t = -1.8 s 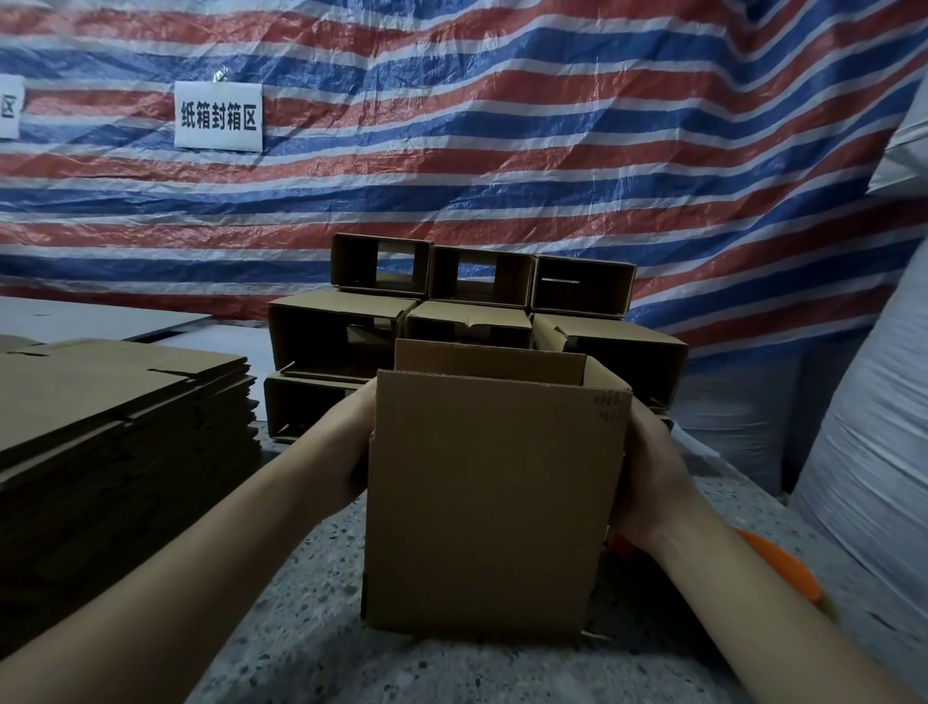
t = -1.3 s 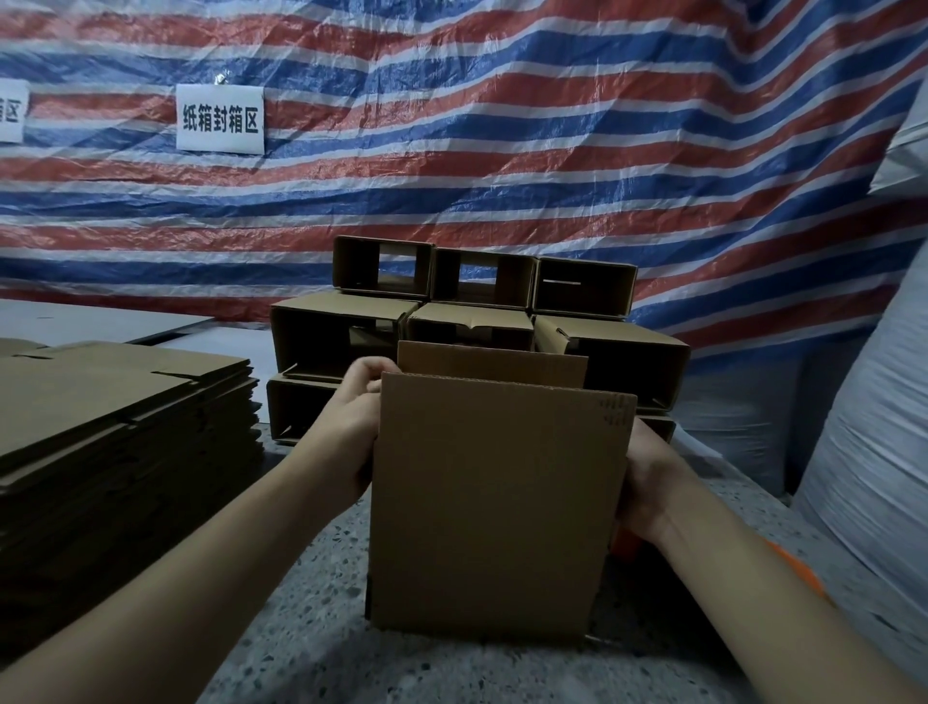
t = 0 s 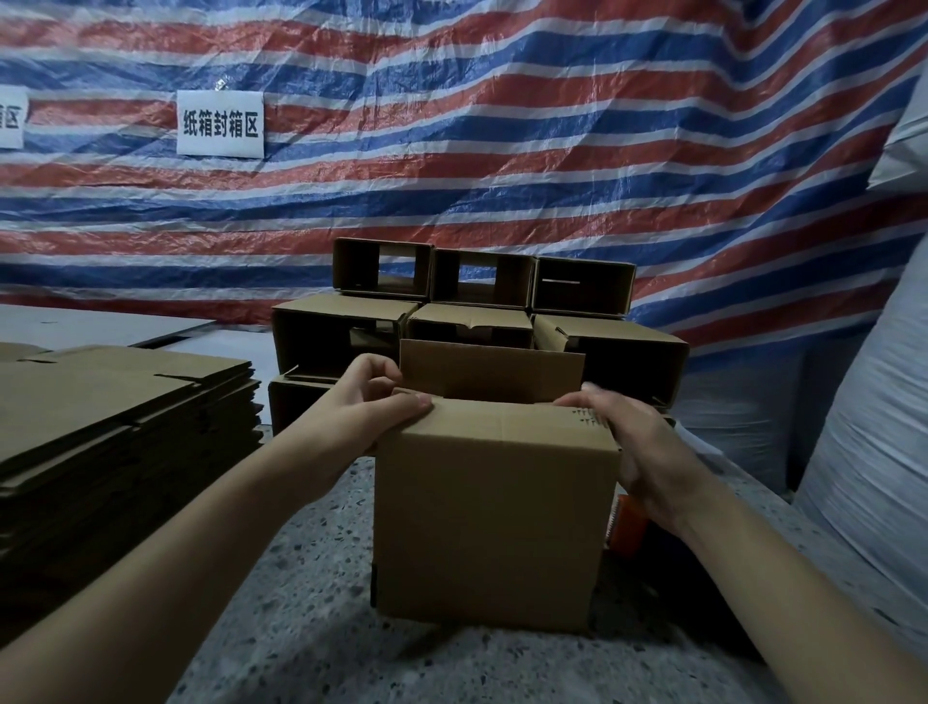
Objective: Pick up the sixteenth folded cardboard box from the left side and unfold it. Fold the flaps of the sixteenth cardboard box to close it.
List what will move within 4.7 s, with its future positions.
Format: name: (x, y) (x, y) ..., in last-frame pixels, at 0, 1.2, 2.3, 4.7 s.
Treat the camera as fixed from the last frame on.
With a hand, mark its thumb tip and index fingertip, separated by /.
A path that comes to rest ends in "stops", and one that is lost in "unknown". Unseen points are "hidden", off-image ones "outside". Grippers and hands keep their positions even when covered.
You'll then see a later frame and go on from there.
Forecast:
brown cardboard box: (493, 508) (492, 515) (489, 529) (493, 514)
blue and orange tape gun: (674, 566) (674, 566) (674, 566) (526, 330)
left hand: (430, 403)/(416, 380) (441, 393)/(444, 398) (507, 434)/(500, 420) (389, 302)/(426, 352)
right hand: (581, 385)/(545, 409) (577, 404)/(555, 410) (498, 431)/(500, 389) (496, 278)/(513, 312)

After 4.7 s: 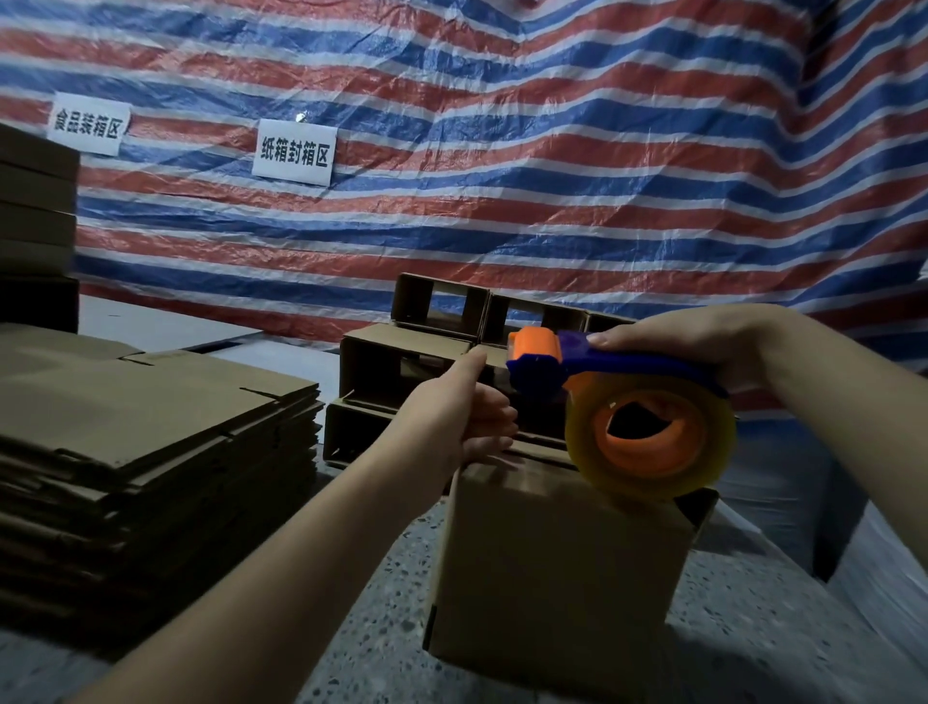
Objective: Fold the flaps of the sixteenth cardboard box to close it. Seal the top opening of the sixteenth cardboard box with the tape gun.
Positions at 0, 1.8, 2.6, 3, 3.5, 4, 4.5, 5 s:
blue and orange tape gun: (631, 406) (679, 396) (642, 417) (637, 417) (639, 416) (644, 415) (724, 446) (733, 447)
left hand: (481, 354)/(509, 404) (489, 392)/(506, 412) (458, 412)/(450, 450) (463, 441)/(459, 489) (435, 452)/(441, 492) (474, 436)/(464, 405) (473, 438)/(464, 406) (594, 499)/(549, 446)
right hand: (583, 345)/(588, 374) (643, 339)/(642, 361) (575, 374)/(601, 401) (566, 379)/(593, 401) (567, 384)/(592, 402) (572, 381)/(604, 404) (638, 418)/(670, 436) (643, 411)/(675, 432)

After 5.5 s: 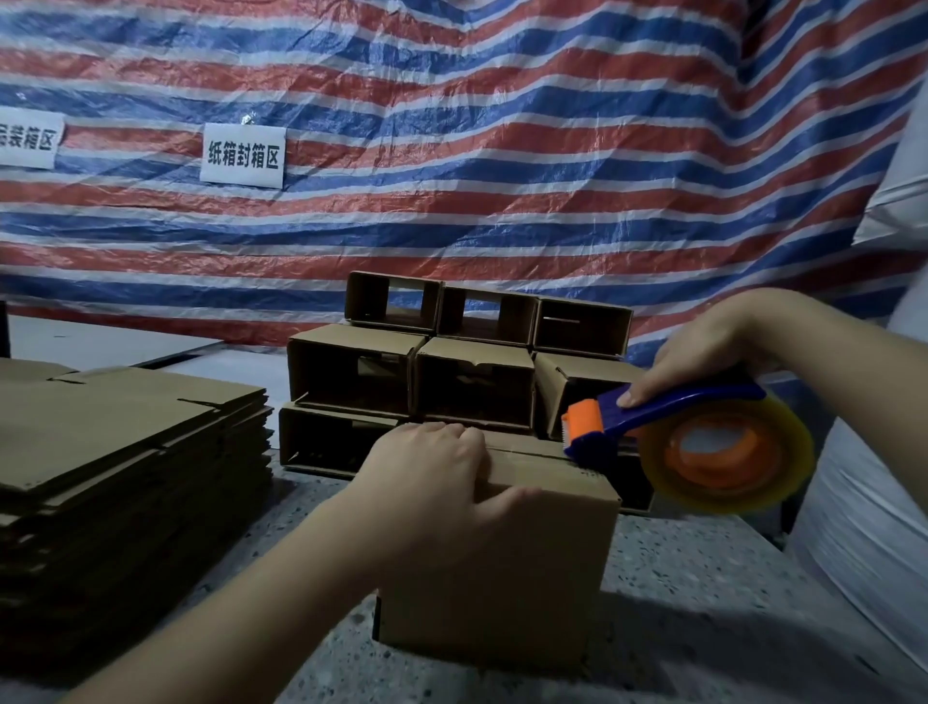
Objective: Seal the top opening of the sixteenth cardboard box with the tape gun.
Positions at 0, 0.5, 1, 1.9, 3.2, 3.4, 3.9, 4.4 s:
blue and orange tape gun: (702, 435) (752, 434) (781, 467) (775, 547) (763, 629) stops
left hand: (542, 488)/(481, 455) (608, 506)/(556, 441) (619, 512)/(583, 470) (619, 511)/(602, 459) (620, 509)/(581, 453) (636, 504)/(581, 467) (496, 367)/(519, 376) (408, 493)/(408, 445)
right hand: (621, 411)/(659, 419) (676, 406)/(699, 419) (698, 434)/(727, 465) (705, 540)/(718, 494) (580, 484)/(549, 515) (624, 470)/(598, 476) (634, 453)/(568, 456) (585, 511)/(554, 486)

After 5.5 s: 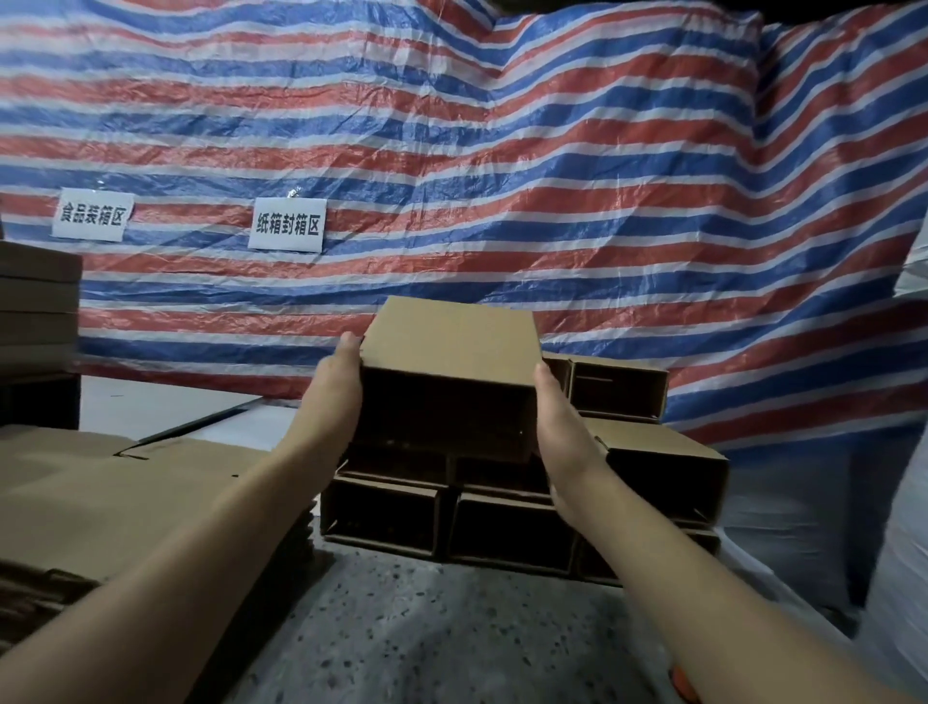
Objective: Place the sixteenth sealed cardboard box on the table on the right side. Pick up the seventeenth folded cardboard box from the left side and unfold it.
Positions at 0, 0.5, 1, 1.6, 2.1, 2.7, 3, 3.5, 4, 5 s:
brown cardboard box: (447, 377) (409, 361) (404, 379) stops
brown cardboard box: (130, 501) (130, 501) (130, 501) (130, 501) (130, 501) (130, 501) (161, 482) (175, 500) (379, 444) (530, 609)
left hand: (348, 327)/(379, 352) (348, 313)/(352, 342) (351, 334)/(351, 362) (336, 320)/(330, 339) (392, 382)/(401, 393) (269, 472)/(258, 462) (215, 539)/(184, 532) (215, 563)/(233, 558) (338, 397)/(335, 384) (458, 462)/(449, 485)
right hand: (535, 361)/(523, 365) (469, 321)/(482, 347) (457, 346)/(470, 372) (483, 334)/(490, 359) (514, 381)/(500, 409) (465, 476)/(462, 516) (397, 485)/(396, 513) (423, 498)/(422, 523) (556, 376)/(541, 392) (672, 508)/(630, 533)

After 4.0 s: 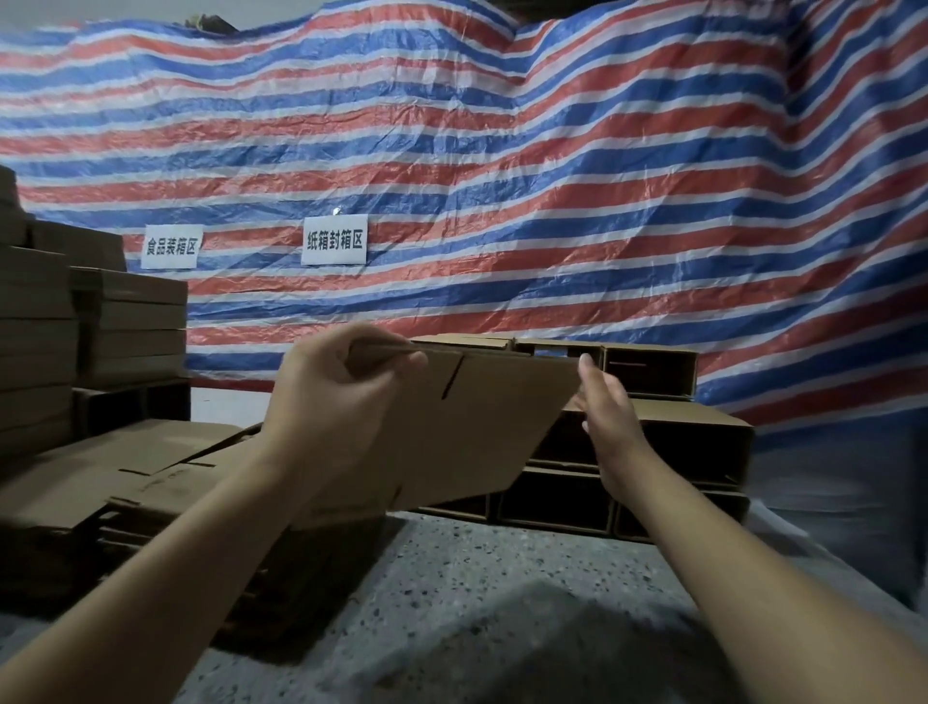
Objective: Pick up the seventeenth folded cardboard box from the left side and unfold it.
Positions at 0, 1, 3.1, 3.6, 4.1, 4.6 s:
brown cardboard box: (435, 424) (576, 567) hidden hidden (589, 582) (587, 582)
left hand: (426, 359)/(423, 350) (505, 424)/(499, 446) unknown
right hand: (583, 350)/(572, 366) (687, 452)/(655, 481) unknown

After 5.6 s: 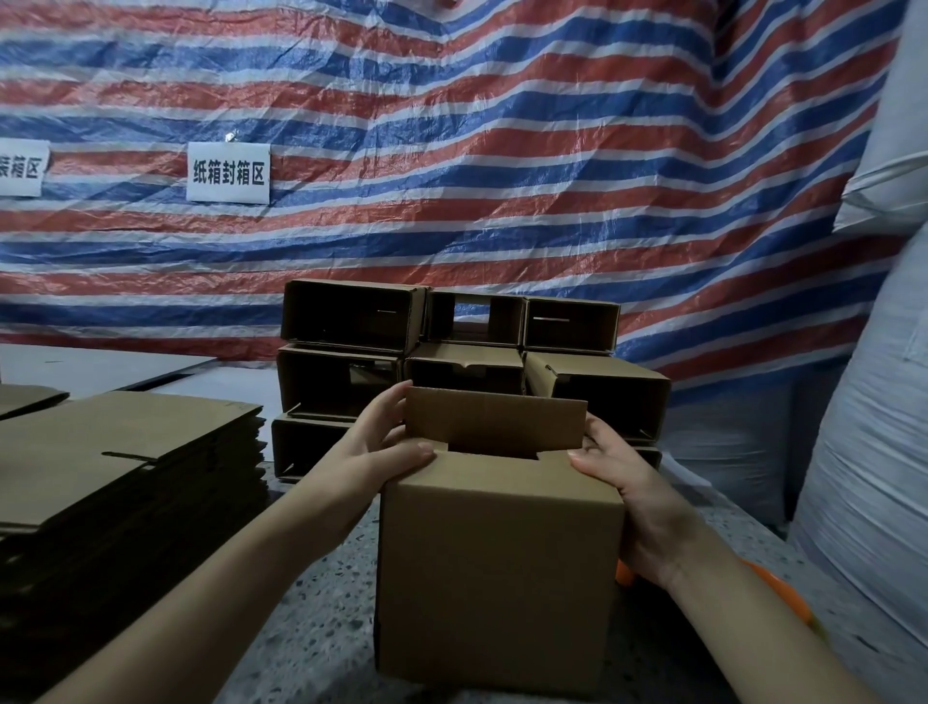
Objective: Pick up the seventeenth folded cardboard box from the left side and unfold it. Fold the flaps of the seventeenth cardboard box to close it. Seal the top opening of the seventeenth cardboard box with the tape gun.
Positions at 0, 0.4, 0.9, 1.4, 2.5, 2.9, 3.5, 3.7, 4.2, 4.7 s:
blue and orange tape gun: (761, 598) (761, 598) (761, 598) (761, 598) (699, 560) (663, 370) (565, 381) stops
left hand: (433, 450)/(420, 376) (431, 452)/(421, 439) (435, 447)/(435, 439) (565, 509)/(541, 477) (557, 499)/(542, 454) (558, 503)/(540, 457) (559, 496)/(537, 448) (446, 344)/(479, 371) (463, 326)/(478, 358) (456, 352)/(471, 362)
right hand: (558, 453)/(553, 404) (572, 456)/(558, 448) (562, 460)/(562, 468) (558, 458)/(555, 464) (664, 536)/(687, 556) (679, 297)/(648, 349) (561, 318)/(561, 358) (547, 318)/(548, 355) (539, 318)/(543, 361) (530, 319)/(537, 363)

